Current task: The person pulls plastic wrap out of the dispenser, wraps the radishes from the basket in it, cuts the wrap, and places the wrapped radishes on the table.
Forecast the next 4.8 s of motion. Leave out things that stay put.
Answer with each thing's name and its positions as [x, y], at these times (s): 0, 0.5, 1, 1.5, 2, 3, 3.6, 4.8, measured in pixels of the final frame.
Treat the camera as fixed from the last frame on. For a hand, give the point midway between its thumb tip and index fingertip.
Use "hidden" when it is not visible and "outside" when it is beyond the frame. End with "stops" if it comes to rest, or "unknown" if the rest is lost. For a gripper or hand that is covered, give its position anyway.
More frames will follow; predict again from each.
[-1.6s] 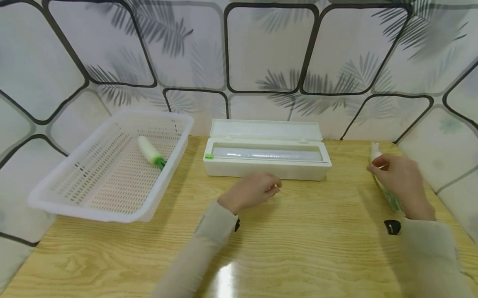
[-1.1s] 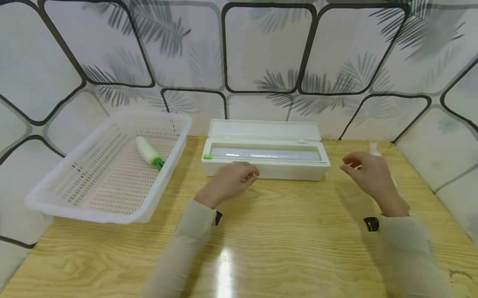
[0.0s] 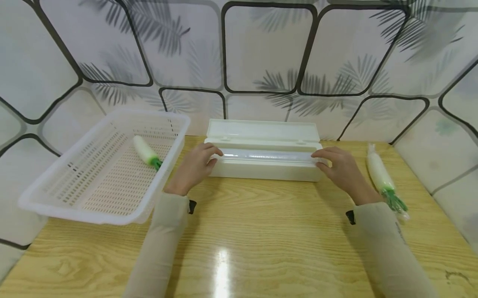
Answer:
clear plastic wrap sheet: [265, 156] [265, 156] [265, 156] [266, 154] [266, 154] [266, 150] [265, 148] [265, 141]
left hand: [219, 158] [219, 160] [219, 157] [221, 156] [219, 153] [221, 142] [219, 136] [217, 118]
right hand: [313, 160] [310, 159] [313, 155] [314, 148] [314, 149] [311, 146] [316, 138] [325, 123]

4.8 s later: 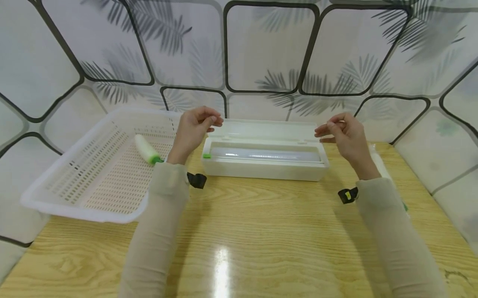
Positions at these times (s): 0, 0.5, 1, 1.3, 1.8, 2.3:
clear plastic wrap sheet: [267, 141] [267, 136] [268, 129] [268, 125] [271, 115] [273, 104]
left hand: [218, 117] [217, 107] [216, 94] [214, 86] [212, 68] [206, 44]
right hand: [327, 123] [332, 114] [338, 100] [342, 91] [353, 72] [370, 46]

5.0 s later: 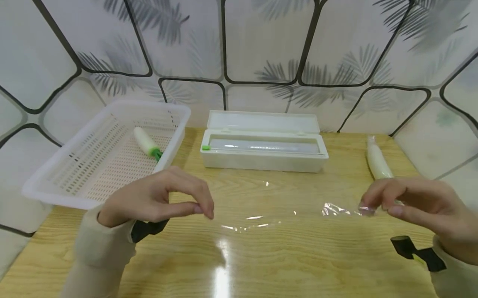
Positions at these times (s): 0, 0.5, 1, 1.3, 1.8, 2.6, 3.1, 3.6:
clear plastic wrap sheet: [276, 189] [274, 210] [268, 211] [268, 212] [268, 214] stops
left hand: [206, 214] [204, 264] [207, 269] [211, 271] [214, 267] [215, 202] [186, 161] [165, 135]
right hand: [386, 206] [368, 262] [336, 271] [328, 274] [329, 272] [315, 203] [291, 187] [267, 184]

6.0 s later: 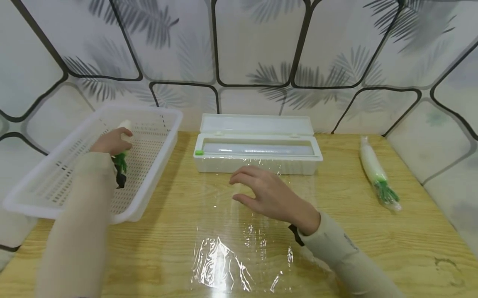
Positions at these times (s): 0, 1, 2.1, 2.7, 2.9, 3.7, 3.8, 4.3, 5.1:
white radish with green stalks: [122, 137] [140, 116] [184, 130] [225, 157] [234, 160] [246, 168] [247, 169] [258, 187] [262, 209]
left hand: [131, 141] [136, 116] [179, 132] [213, 158] [220, 162] [220, 171] [222, 173] [236, 188] [240, 210]
right hand: [232, 190] [243, 180] [250, 162] [252, 157] [250, 160] [266, 170] [268, 172] [279, 190] [281, 212]

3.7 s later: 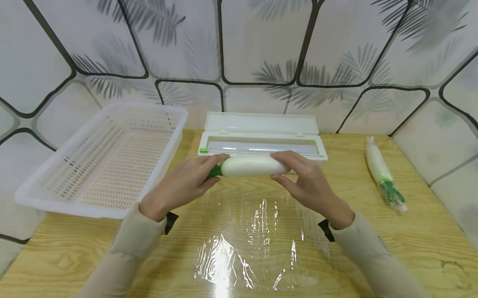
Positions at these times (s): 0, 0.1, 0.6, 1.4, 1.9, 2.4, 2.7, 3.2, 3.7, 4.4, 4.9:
white radish with green stalks: [251, 166] [253, 167] [263, 186] [266, 208] [265, 213] [265, 213] [265, 213] [265, 214] [264, 209] [263, 213] [263, 212]
left hand: [225, 169] [227, 171] [240, 186] [244, 208] [244, 213] [242, 213] [238, 213] stops
right hand: [271, 168] [273, 171] [283, 189] [285, 211] [285, 216] [285, 216] [287, 216] [288, 217] [286, 213] stops

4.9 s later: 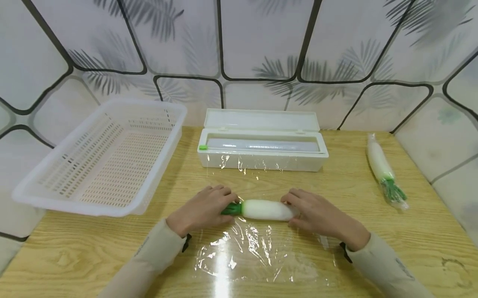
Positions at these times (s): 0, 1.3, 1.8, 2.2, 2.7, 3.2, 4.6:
clear plastic wrap sheet: [266, 226] [266, 226] [266, 226] [266, 226] [266, 225] [266, 224] [266, 192]
left hand: [236, 212] [237, 206] [220, 220] [210, 254] [200, 275] [202, 260] [208, 191]
right hand: [284, 213] [288, 209] [304, 221] [320, 263] [332, 280] [331, 269] [331, 197]

